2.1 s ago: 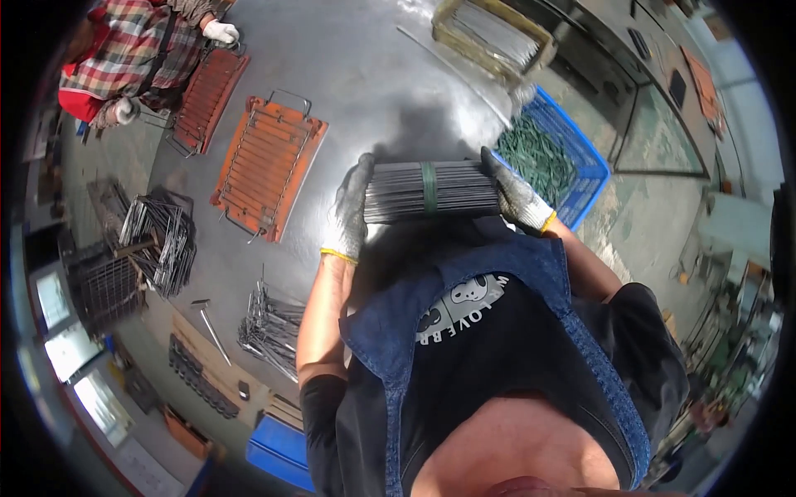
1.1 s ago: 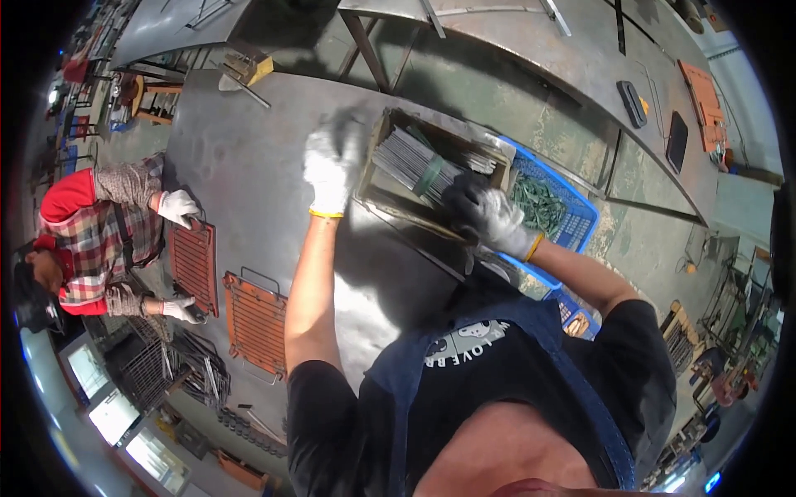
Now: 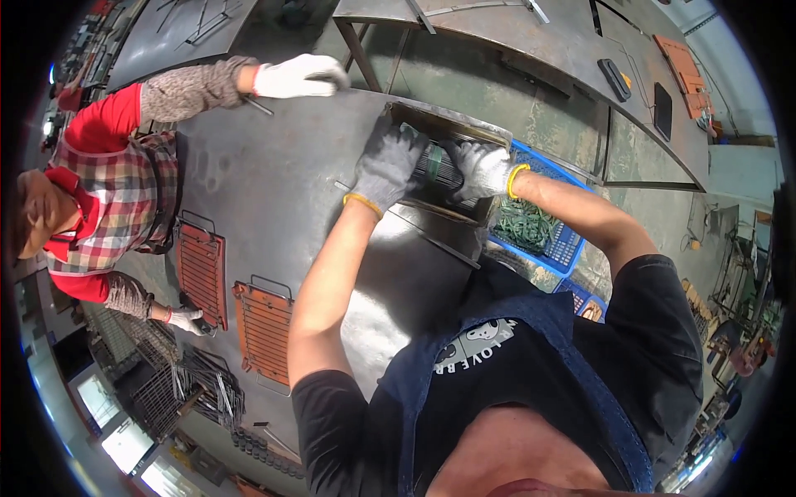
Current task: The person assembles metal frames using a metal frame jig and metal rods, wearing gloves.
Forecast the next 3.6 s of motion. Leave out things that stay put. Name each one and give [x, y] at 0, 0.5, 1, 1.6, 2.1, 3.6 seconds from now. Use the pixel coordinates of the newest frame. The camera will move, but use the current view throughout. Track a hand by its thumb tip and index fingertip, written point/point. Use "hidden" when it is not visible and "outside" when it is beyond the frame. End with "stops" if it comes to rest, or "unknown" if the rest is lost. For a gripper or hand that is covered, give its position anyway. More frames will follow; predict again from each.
large bundle of straight metal rods: [435, 165] [438, 169] [442, 180] [447, 192] [445, 184] [440, 185]
green binding strap: [434, 163] [442, 168] hidden hidden [437, 161] [444, 129]
left hand: [416, 171]/[413, 138] [419, 183]/[430, 137] [437, 195]/[431, 168] [447, 208]/[435, 174] [447, 217]/[435, 181] [450, 217]/[429, 187]
right hand: [456, 196]/[453, 144] [464, 194]/[454, 146] [461, 195]/[451, 161] [435, 161]/[438, 152] [464, 158]/[462, 145] [443, 130]/[416, 126]

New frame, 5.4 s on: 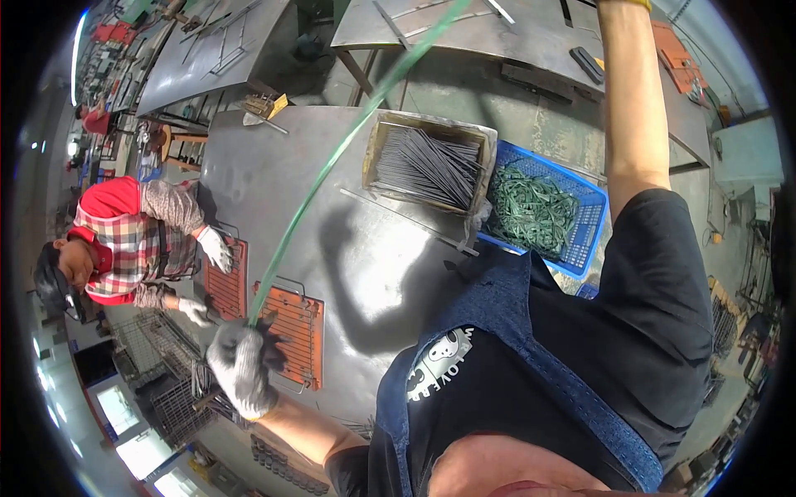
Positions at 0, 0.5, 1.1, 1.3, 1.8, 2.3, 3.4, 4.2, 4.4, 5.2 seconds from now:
large bundle of straight metal rods: [429, 168] [429, 168] [429, 168] [429, 168] [429, 168] [418, 171] [450, 169] stops
green binding strap: [338, 152] [501, 195] [575, 223] hidden hidden hidden hidden hidden hidden hidden
orange frame jig with handles: [290, 335] [290, 335] [290, 335] [290, 335] [290, 335] [290, 335] [290, 335] [290, 335] [290, 335] [321, 363]
left hand: [244, 331]/[250, 334] [477, 329]/[484, 318] [417, 330]/[403, 321] [417, 328]/[408, 317] [412, 340]/[402, 335] [403, 343]/[386, 338] [412, 368]/[398, 364] [414, 374]/[398, 372] [406, 381]/[391, 381] [392, 411]/[378, 413]

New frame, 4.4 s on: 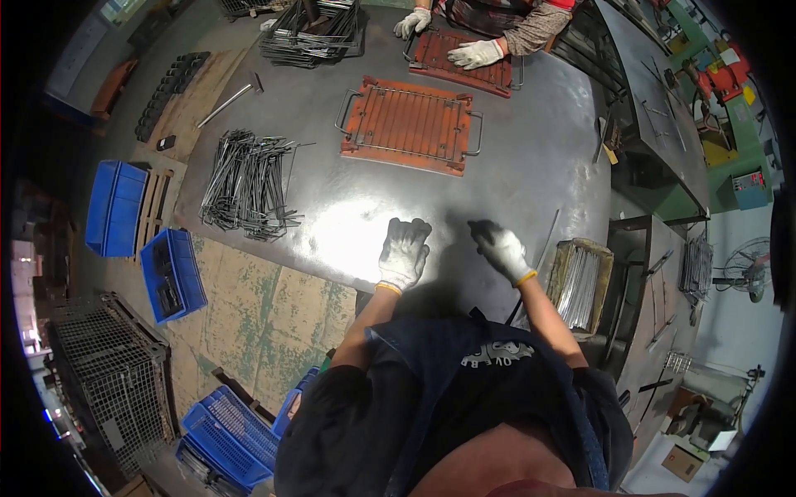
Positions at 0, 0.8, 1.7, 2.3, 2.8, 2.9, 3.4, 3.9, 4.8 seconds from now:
orange frame jig with handles: [408, 124] [398, 128] [466, 222] [447, 214] [445, 218] [435, 228] [454, 259] [442, 236] [447, 250]
left hand: [423, 246]/[426, 228] [352, 220]/[346, 200] [352, 234]/[345, 217] [356, 221]/[346, 202] [350, 244]/[351, 233] [346, 257]/[346, 247] [352, 305]/[350, 294] [350, 284]/[352, 274] [353, 303]/[352, 295]
right hand: [477, 233]/[473, 222] [468, 147]/[464, 147] [513, 249]/[515, 244] [514, 259]/[518, 251] [507, 258]/[507, 251] [499, 265]/[498, 258] [514, 295]/[524, 291] [513, 274]/[520, 267] [517, 280]/[526, 273]

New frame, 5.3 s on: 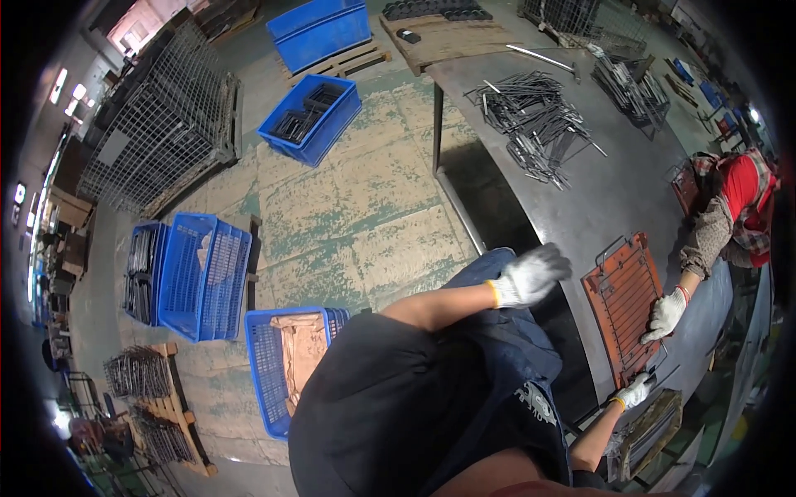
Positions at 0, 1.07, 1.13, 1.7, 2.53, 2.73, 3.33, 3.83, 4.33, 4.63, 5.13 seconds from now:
orange frame jig with handles: [627, 311] [616, 285] [614, 285] [616, 267] [634, 283] [638, 280] [632, 280] [630, 286] [640, 283] [638, 273] [635, 277]
handful of straight metal rods: hidden hidden hidden hidden hidden hidden hidden [664, 412] [691, 407] [695, 393] [688, 364]
left hand: [549, 280]/[562, 268] [636, 200]/[664, 176] [635, 187]/[663, 163] [404, 243]/[406, 234] [654, 245]/[655, 226] [651, 247]/[655, 226] [631, 226]/[638, 207] [629, 232]/[637, 212] [647, 238]/[651, 220] [644, 234]/[649, 215] [634, 227]/[643, 211]
right hand: [647, 374]/[645, 375] [652, 350]/[654, 350] [652, 351]/[653, 351] [661, 341]/[665, 341] [666, 344]/[673, 345] [671, 342]/[678, 340] [666, 410]/[662, 412] [658, 421]/[654, 425] [683, 402]/[676, 405] [690, 394]/[689, 388] [685, 355]/[683, 351]

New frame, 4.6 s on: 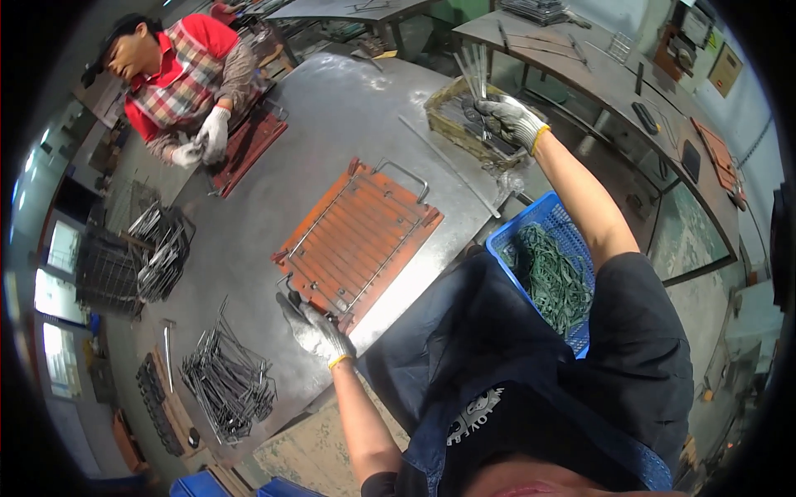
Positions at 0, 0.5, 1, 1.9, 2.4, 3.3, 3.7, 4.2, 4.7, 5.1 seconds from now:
orange frame jig with handles: [357, 241] [363, 240] [354, 248] [350, 261] [353, 241] stops
handful of straight metal rods: [480, 94] [450, 141] [464, 184] [443, 217] [413, 259] [365, 257] [362, 248] [354, 224] [363, 230] [362, 237]
left hand: [309, 302]/[285, 293] [307, 309]/[285, 296] [307, 320]/[284, 304] [302, 326]/[282, 315] [338, 291]/[314, 272] [352, 236]/[361, 222] [365, 233]/[376, 228] [353, 208]/[365, 212] [372, 210]/[358, 192] [373, 229]/[365, 203]
right hand: [483, 105]/[476, 109] [436, 163]/[430, 159] [456, 207]/[456, 203] [436, 236]/[427, 239] [415, 282]/[405, 273] [390, 272]/[385, 271] [392, 270]/[384, 271] [368, 234]/[362, 244] [388, 206]/[394, 205] [410, 183]/[406, 172]

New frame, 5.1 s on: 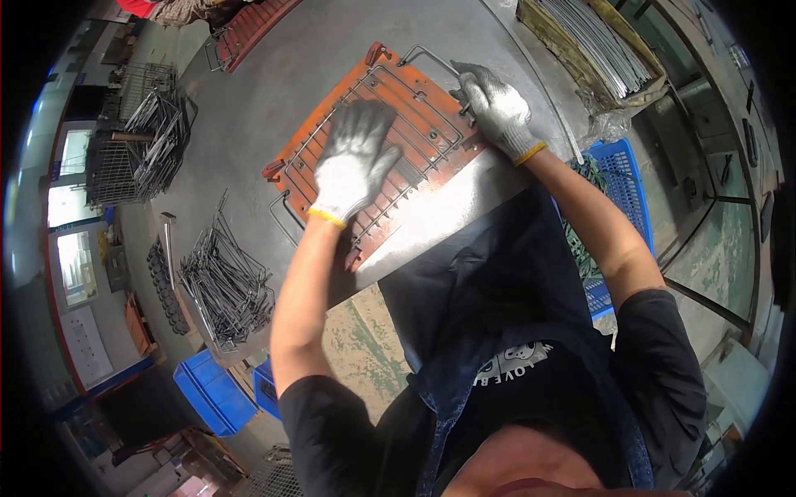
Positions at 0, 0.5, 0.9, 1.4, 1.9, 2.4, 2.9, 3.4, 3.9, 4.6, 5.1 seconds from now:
orange frame jig with handles: [376, 149] [371, 159] [378, 157] [372, 162] [384, 178] [386, 175] [388, 168] [375, 171] [375, 171] [361, 203] [358, 210]
handful of straight metal rods: [383, 152] [372, 164] [376, 164] [368, 167] [375, 177] stops
bent metal wire piece: hidden hidden hidden hidden [224, 293] [233, 268] [232, 209] [423, 142] [422, 130] [396, 173] [404, 164]
left hand: [398, 147]/[392, 110] [378, 180]/[370, 141] [370, 180]/[355, 144] [333, 212]/[320, 181] [296, 253]/[276, 233] [247, 265]/[245, 273] [243, 203]/[265, 191] [438, 141]/[442, 148] [445, 130]/[424, 107] [361, 172]/[343, 153] [249, 257]/[245, 260]
right hand: [461, 90]/[457, 73] [458, 86]/[454, 75] [460, 91]/[458, 82] [454, 86]/[455, 76] [481, 121]/[482, 107] [481, 124]/[482, 108] [485, 118]/[490, 88] [476, 171]/[466, 167] [465, 179]/[457, 164] [477, 175]/[473, 146] [483, 179]/[476, 156]

